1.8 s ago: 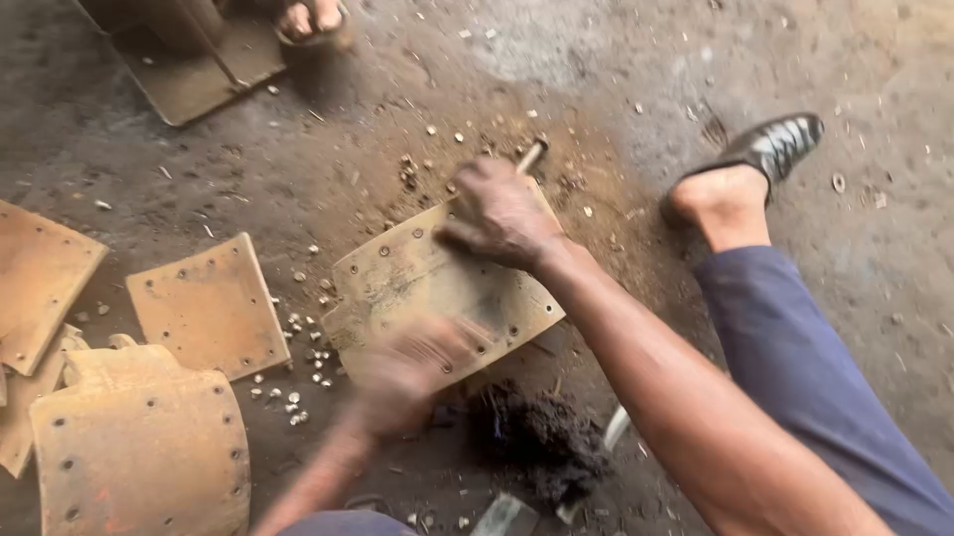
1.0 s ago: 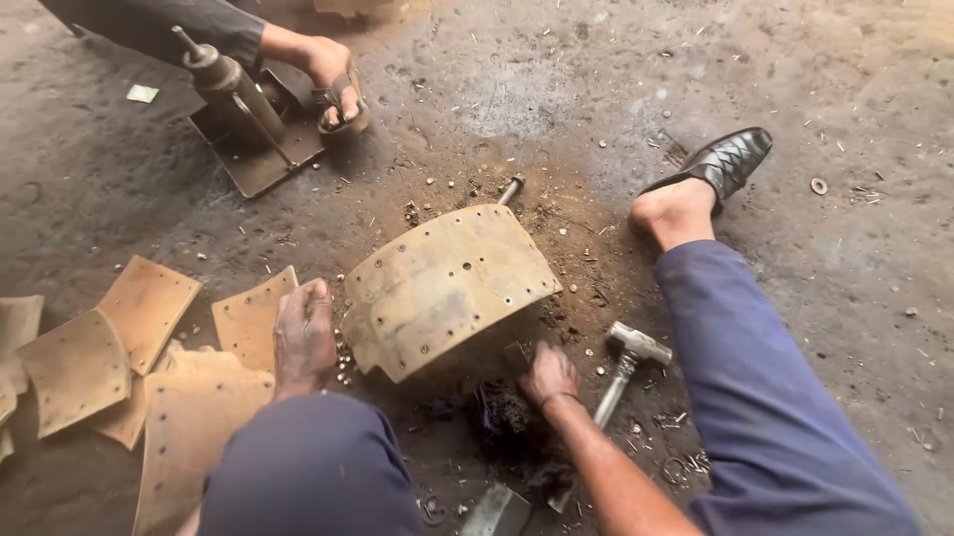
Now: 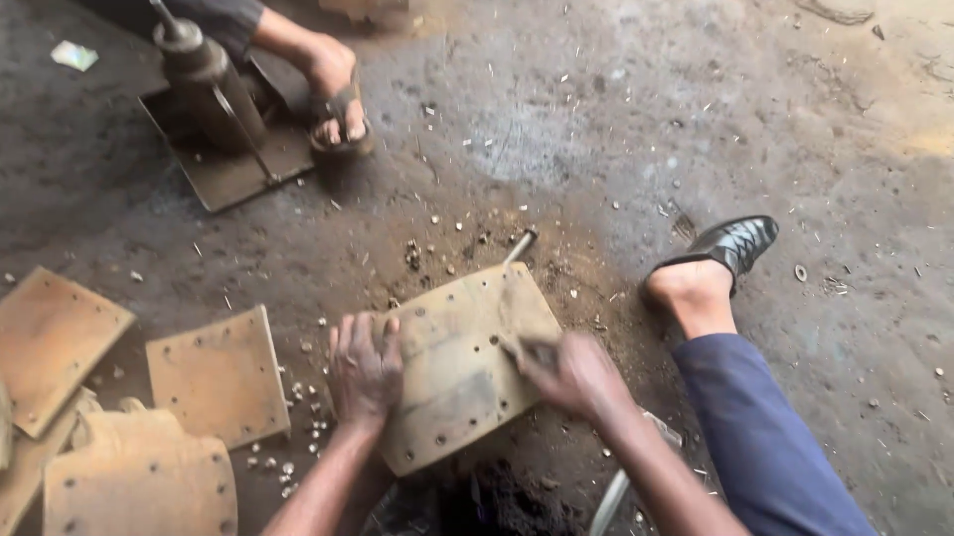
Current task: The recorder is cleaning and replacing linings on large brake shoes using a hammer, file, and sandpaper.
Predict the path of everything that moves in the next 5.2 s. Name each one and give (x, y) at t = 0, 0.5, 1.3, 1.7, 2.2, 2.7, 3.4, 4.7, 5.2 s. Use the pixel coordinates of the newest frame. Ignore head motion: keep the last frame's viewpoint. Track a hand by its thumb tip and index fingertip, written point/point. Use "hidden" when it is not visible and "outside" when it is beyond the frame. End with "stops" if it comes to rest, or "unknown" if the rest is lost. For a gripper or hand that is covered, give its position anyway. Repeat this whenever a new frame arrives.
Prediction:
flat metal scraper: (528, 353) (533, 382) (495, 327) (523, 298) (528, 339) (508, 359) (497, 299) (550, 361) (540, 293)
right hand: (526, 366)/(531, 344) (515, 375)/(525, 378) (483, 311)/(503, 346) (513, 297)/(522, 316) (523, 342)/(539, 366) (501, 343)/(516, 358) (492, 299)/(508, 331) (529, 351)/(539, 363) (541, 301)/(554, 312)

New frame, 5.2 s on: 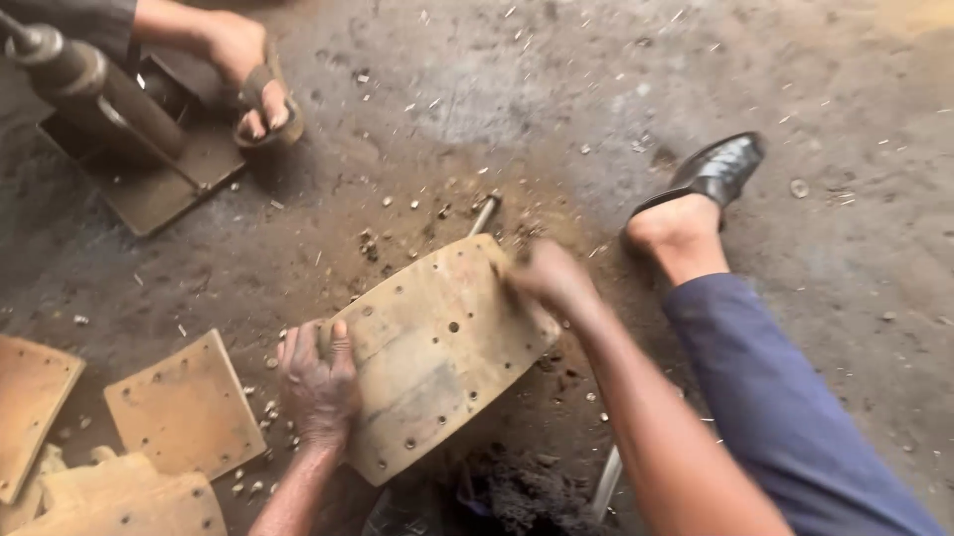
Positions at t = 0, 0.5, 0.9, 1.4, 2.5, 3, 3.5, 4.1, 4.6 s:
flat metal scraper: (510, 268) (529, 288) (534, 290) (563, 355) (463, 377) (480, 428) (457, 347) (445, 309) (510, 416)
right hand: (511, 277)/(527, 287) (528, 285)/(541, 307) (530, 288)/(550, 309) (561, 351)/(568, 347) (455, 384)/(466, 371) (468, 447)/(477, 408) (446, 353)/(465, 336) (431, 307)/(465, 332) (501, 424)/(510, 399)

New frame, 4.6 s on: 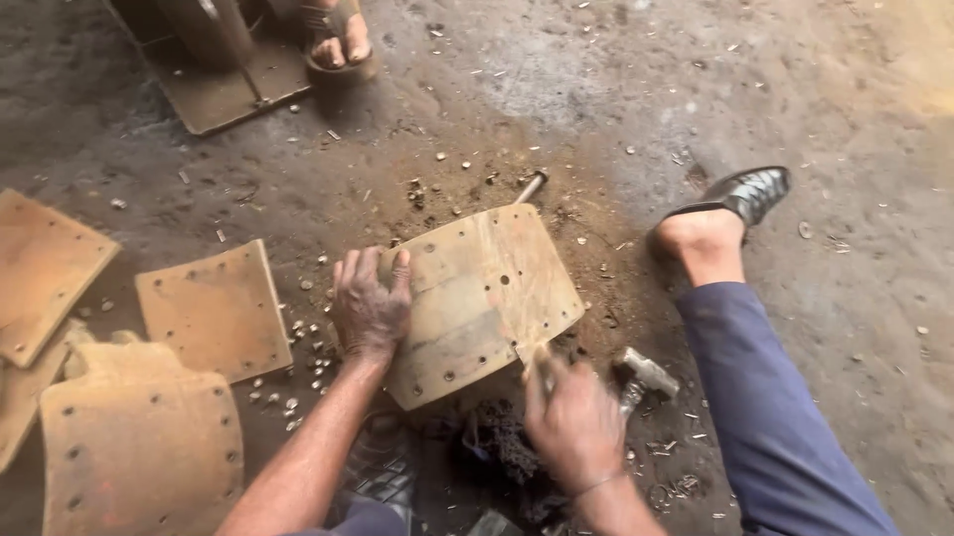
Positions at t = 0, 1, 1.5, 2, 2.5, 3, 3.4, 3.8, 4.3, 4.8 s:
flat metal scraper: (538, 365) (578, 310) (553, 313) (545, 292) (488, 235) (483, 214) (470, 217) (475, 218) (502, 279) (543, 252)
right hand: (533, 369)/(536, 352) (562, 320)/(557, 327) (539, 323)/(538, 301) (530, 295)/(532, 280) (468, 243)/(459, 237) (469, 223)/(469, 218) (485, 198)/(482, 200) (471, 231)/(450, 214) (527, 242)/(519, 231) (546, 255)/(556, 227)

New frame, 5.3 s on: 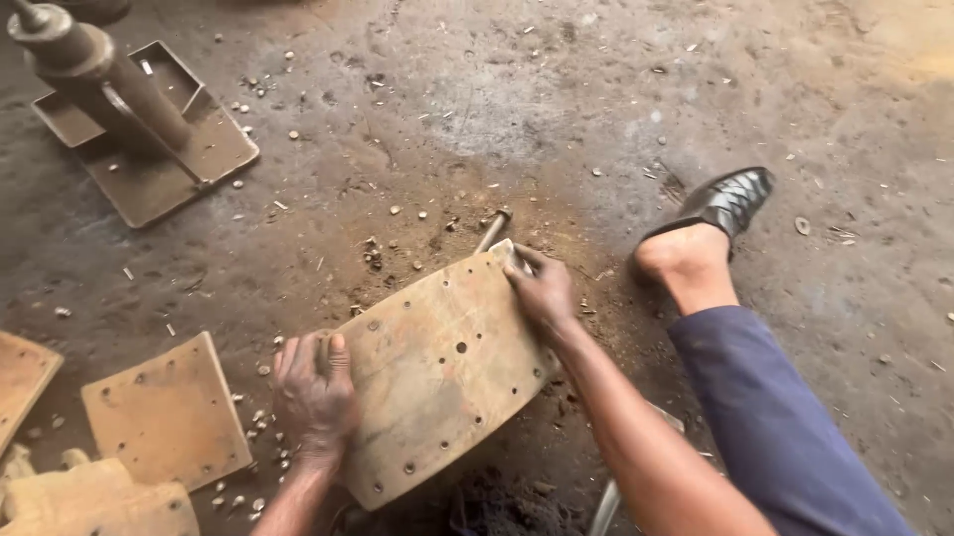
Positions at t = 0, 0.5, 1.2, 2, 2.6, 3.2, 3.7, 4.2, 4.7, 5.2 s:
curved rusty brake shoe: (440, 369) (433, 367) (441, 370) (441, 364) (452, 360) (447, 404) (435, 399) (439, 398) (435, 396) (433, 404)
flat metal scraper: (514, 259) (529, 308) (553, 311) (585, 381) (576, 346) (565, 303) (566, 390) (575, 463) (559, 437) (553, 405)
left hand: (340, 335)/(333, 341) (337, 329)/(334, 336) (343, 330)/(335, 336) (343, 319)/(338, 328) (337, 324)/(391, 364) (355, 373)/(345, 351) (409, 377)/(375, 333) (406, 373)/(377, 332) (404, 372)/(376, 331) (398, 378)/(370, 336)
right hand: (518, 272)/(524, 247) (533, 318)/(540, 296) (541, 311)/(555, 285) (583, 381)/(560, 387) (518, 302)/(530, 310) (545, 297)/(554, 281) (554, 398)/(577, 358) (555, 462)/(570, 437) (553, 439)/(558, 428) (562, 415)/(557, 397)

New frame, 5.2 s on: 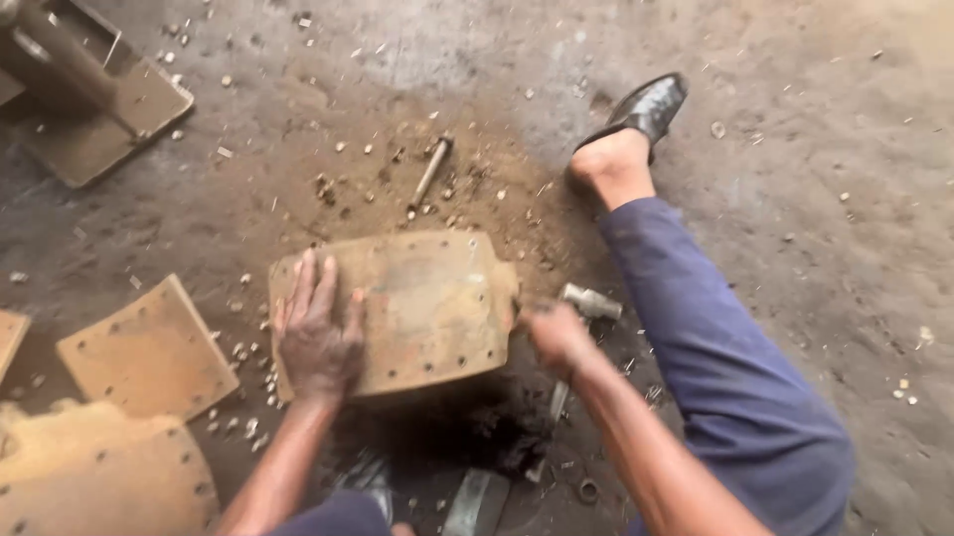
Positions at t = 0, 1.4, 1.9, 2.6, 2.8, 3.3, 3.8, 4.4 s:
flat metal scraper: (519, 310) (526, 377) (531, 324) (488, 259) (444, 382) (414, 320) (386, 261) (430, 376)
right hand: (527, 317)/(522, 304) (506, 372)/(514, 343) (516, 337)/(523, 323) (471, 277)/(487, 261) (432, 391)/(446, 360) (413, 339)/(435, 336) (394, 271)/(409, 256) (427, 373)/(442, 341)

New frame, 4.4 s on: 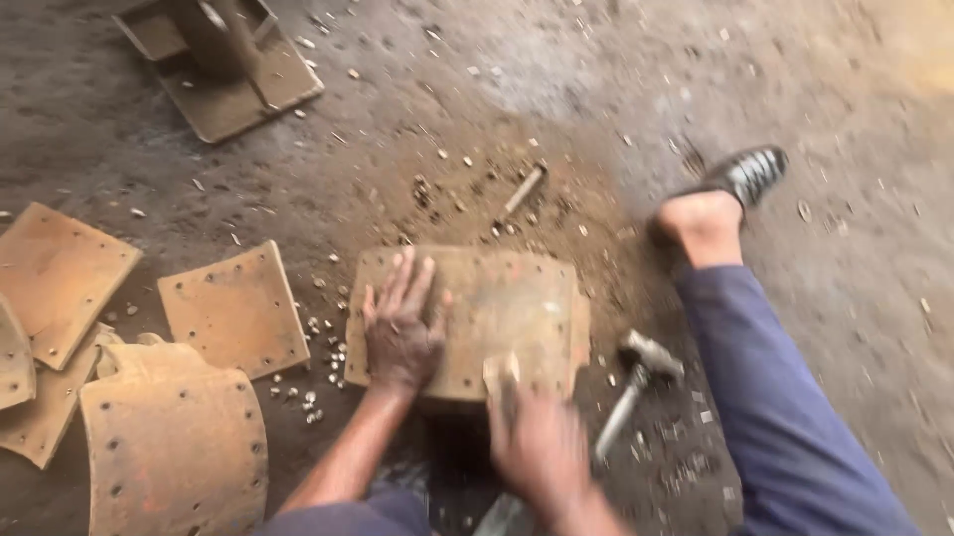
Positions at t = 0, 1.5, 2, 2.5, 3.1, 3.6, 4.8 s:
curved rusty brake shoe: (468, 325) (476, 319) (471, 310) (478, 311) (478, 312) (481, 310) (474, 313)
flat metal scraper: (504, 383) (644, 463) stops
dark crumpled rag: (470, 447) (621, 406) (498, 263) (680, 526) (680, 526) (680, 526) hidden
gray sandpaper piece: (502, 517) (502, 517) (502, 517) (502, 517) (495, 528) (552, 332) (586, 275)
left hand: (452, 294)/(431, 260) (397, 305)/(359, 277) (385, 299)/(353, 273) (393, 298)/(358, 274) (397, 296)/(364, 272) (400, 295)/(373, 272) (402, 299)/(384, 275)
right hand: (499, 379)/(513, 353) (637, 384)/(622, 365) (494, 241)/(485, 225) (547, 494)/(527, 466) outside/(522, 519) (558, 372)/(549, 334) (572, 273)/(597, 264)

